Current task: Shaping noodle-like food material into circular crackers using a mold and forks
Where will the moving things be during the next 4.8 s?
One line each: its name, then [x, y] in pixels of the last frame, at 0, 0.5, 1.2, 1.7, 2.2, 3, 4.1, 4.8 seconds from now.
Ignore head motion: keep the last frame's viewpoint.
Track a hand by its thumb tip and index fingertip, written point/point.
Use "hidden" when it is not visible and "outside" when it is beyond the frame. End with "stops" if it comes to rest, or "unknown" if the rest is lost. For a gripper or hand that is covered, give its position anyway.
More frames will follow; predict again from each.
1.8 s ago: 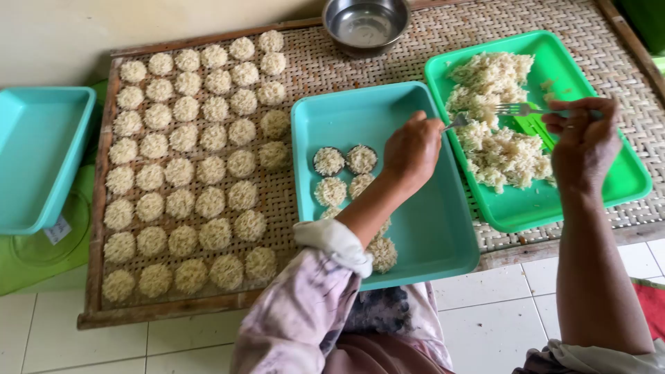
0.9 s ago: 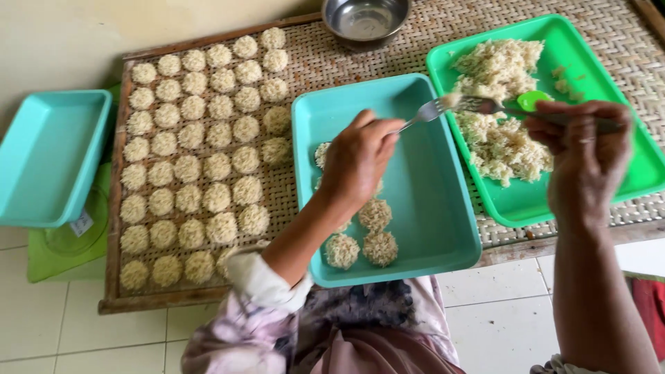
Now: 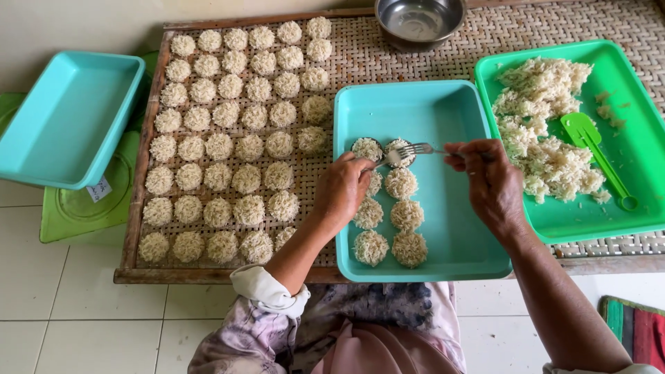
metal fork: [380, 162] [369, 162] [364, 164] [367, 161] [368, 161] [364, 167] [363, 163] [330, 161]
metal fork: [442, 152] [461, 142] [452, 142] [442, 138] [436, 136] [449, 147] [430, 153] [417, 130]
left hand: [367, 174]/[372, 167] [358, 173]/[361, 166] [353, 178]/[358, 170] [355, 172]/[359, 165] [358, 168]/[359, 163] [356, 179]/[357, 173] [358, 176]/[363, 171] [318, 173]/[322, 164]
right hand: [468, 151]/[462, 151] [497, 135]/[495, 136] [486, 134]/[479, 134] [473, 129]/[467, 131] [465, 126]/[464, 125] [479, 141]/[481, 140] [457, 147]/[450, 147] [432, 124]/[424, 125]

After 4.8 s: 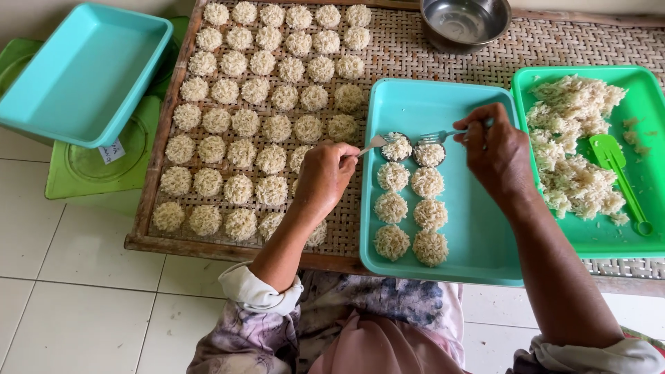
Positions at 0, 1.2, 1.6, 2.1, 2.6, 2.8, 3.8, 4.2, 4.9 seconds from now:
metal fork: [364, 151] [382, 157] [391, 156] [407, 155] [391, 147] [377, 135] [341, 150] [350, 170] [350, 174]
metal fork: [459, 131] [444, 138] [469, 135] [482, 137] [466, 139] [469, 106] [323, 178] [335, 199] [334, 199]
left hand: [350, 161]/[355, 153] [371, 164]/[375, 159] [379, 167]/[383, 162] [395, 162]/[397, 161] [380, 156]/[386, 150] [366, 151]/[370, 141] [332, 181]/[333, 173] [341, 199]/[342, 191] [341, 199]/[343, 191]
right hand: [475, 126]/[468, 126] [467, 134]/[460, 134] [494, 130]/[487, 131] [508, 132]/[504, 132] [490, 134]/[482, 135] [505, 121]/[492, 124] [410, 140]/[413, 140] [412, 149]/[417, 143] [408, 139]/[392, 136]

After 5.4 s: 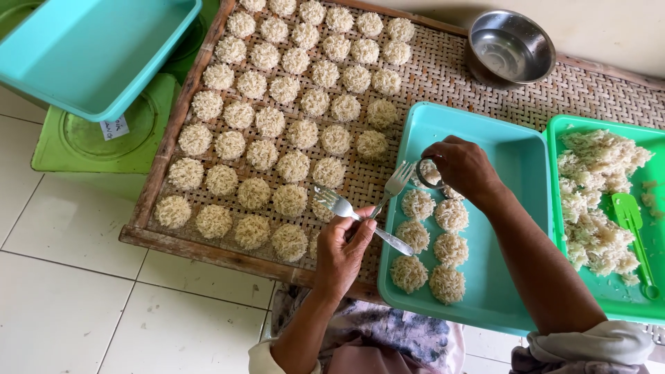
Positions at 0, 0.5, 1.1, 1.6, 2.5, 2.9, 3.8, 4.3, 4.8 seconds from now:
metal fork: [386, 197] [386, 197] [392, 201] [394, 204] [396, 208] [395, 207] [397, 206] [401, 204] [448, 213]
metal fork: [364, 220] [363, 222] [368, 224] [369, 225] [372, 227] [371, 228] [373, 225] [375, 226] [420, 233]
dark ring mold: [430, 171] [425, 139] stops
dark ring mold: [453, 191] [453, 191] [455, 181] [453, 183] [455, 182] [455, 182] [450, 178] [463, 145] [438, 147]
left hand: [371, 224]/[372, 213] [370, 225]/[370, 212] [375, 228]/[376, 215] [378, 229]/[379, 218] [381, 232]/[382, 221] [380, 232]/[380, 219] [383, 230]/[383, 221] [386, 231]/[387, 220] [425, 238]/[425, 234]
right hand: [435, 158]/[425, 154] [449, 134]/[441, 128] [474, 168]/[460, 165] [458, 173]/[452, 171] [456, 170]/[452, 169] [467, 167]/[463, 167] [467, 173]/[460, 163] [482, 143]/[481, 138] [593, 165]/[584, 146]

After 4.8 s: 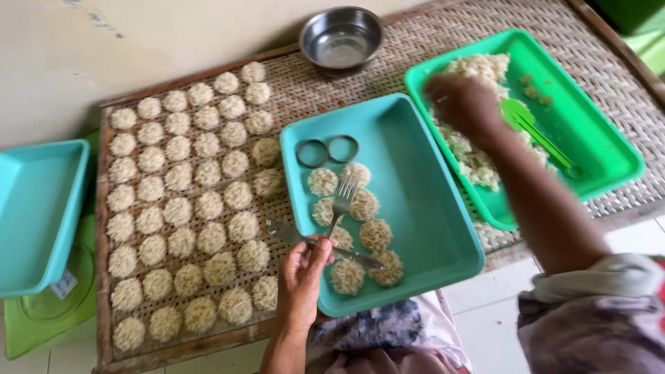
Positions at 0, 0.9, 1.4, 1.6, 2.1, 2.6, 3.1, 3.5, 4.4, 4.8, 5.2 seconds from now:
metal fork: [337, 214] [431, 93] [440, 83] [441, 82] [445, 88] [411, 106] [386, 172] [380, 179] [380, 180] [375, 183] [373, 182]
metal fork: [322, 244] [429, 105] [429, 104] [431, 104] [436, 112] [403, 134] [376, 201] [371, 207] [373, 211] [367, 211] [363, 211]
green plastic spatula: [535, 133] [535, 133] [561, 86] [562, 63] [510, 68] [533, 107] [514, 129] stops
heap of sticky rice: [480, 140] [480, 140] [480, 140] [480, 140] [484, 116] [471, 144] stops
left hand: [325, 246]/[330, 241] [435, 99]/[434, 105] [436, 101]/[439, 112] [436, 101]/[439, 114] [441, 108]/[443, 122] [413, 127]/[413, 142] [385, 197]/[389, 196] [378, 206]/[384, 205] [377, 207]/[384, 209] [374, 208]/[381, 214] [371, 208]/[377, 210]
right hand: [444, 102]/[427, 92] [551, 129]/[551, 129] [585, 99]/[562, 83] [579, 69]/[560, 60] [513, 66]/[503, 62] [544, 111]/[544, 105] [448, 134]/[458, 114] [468, 138]/[480, 119] [520, 148]/[518, 142] [483, 163]/[488, 143] [500, 170]/[505, 151]

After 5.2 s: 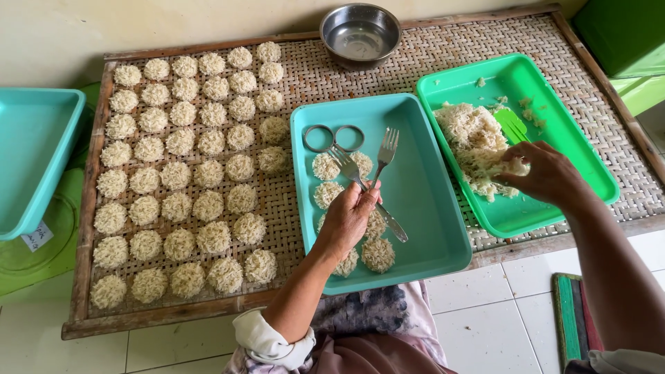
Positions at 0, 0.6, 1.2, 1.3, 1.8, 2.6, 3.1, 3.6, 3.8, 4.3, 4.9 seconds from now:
metal fork: [381, 166] [361, 155] [317, 140] [304, 137] [269, 134] [269, 138] [277, 134] [300, 136] [304, 134] [305, 136] [303, 141]
metal fork: [368, 193] [349, 180] [308, 170] [295, 166] [266, 163] [265, 162] [270, 163] [291, 163] [296, 162] [295, 164] [294, 168]
small clump of sticky rice: [513, 166] [500, 169] [533, 142] [526, 134] [322, 122] [311, 131] stops
left hand: [376, 191]/[381, 195] [358, 180]/[366, 180] [317, 169]/[325, 170] [304, 164]/[313, 167] [270, 158]/[279, 163] [270, 159]/[280, 162] [277, 159]/[286, 161] [298, 163]/[306, 154] [301, 162]/[310, 154] [302, 164]/[311, 157] [301, 167]/[310, 164]
right hand: [500, 176]/[507, 159] [493, 179]/[501, 146] [533, 146]/[531, 134] [532, 139]/[530, 121] [332, 125]/[311, 115] [326, 125]/[314, 121] [383, 101]/[373, 92] [485, 109]/[486, 105] [477, 113]/[476, 110] [478, 118]/[484, 119] [495, 133]/[496, 125]

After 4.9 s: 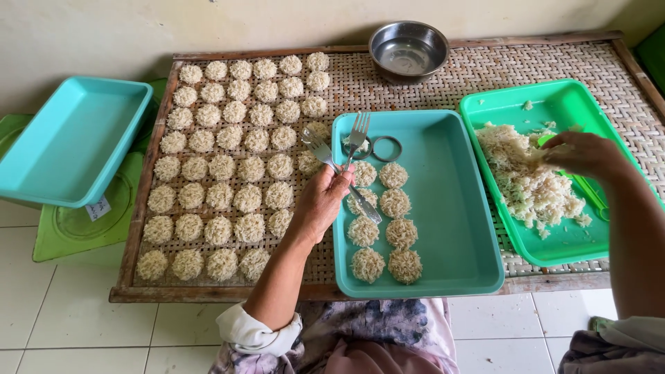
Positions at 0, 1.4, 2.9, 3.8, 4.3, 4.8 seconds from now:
metal fork: [352, 150] [342, 145] [508, 143] [528, 162] [425, 149] [324, 157]
metal fork: [341, 175] [332, 173] [493, 147] [519, 159] [403, 165] [304, 178]
small clump of sticky rice: [537, 157] [384, 149] stops
left hand: [349, 174]/[356, 173] [339, 170]/[344, 176] [493, 162]/[484, 168] [508, 174]/[502, 184] [414, 175]/[406, 189] [314, 184]/[317, 193]
right hand: [546, 160]/[547, 152] [438, 127]/[441, 119] outside/[664, 105] outside/[628, 113] [554, 145]/[542, 147] [389, 70]/[396, 54]

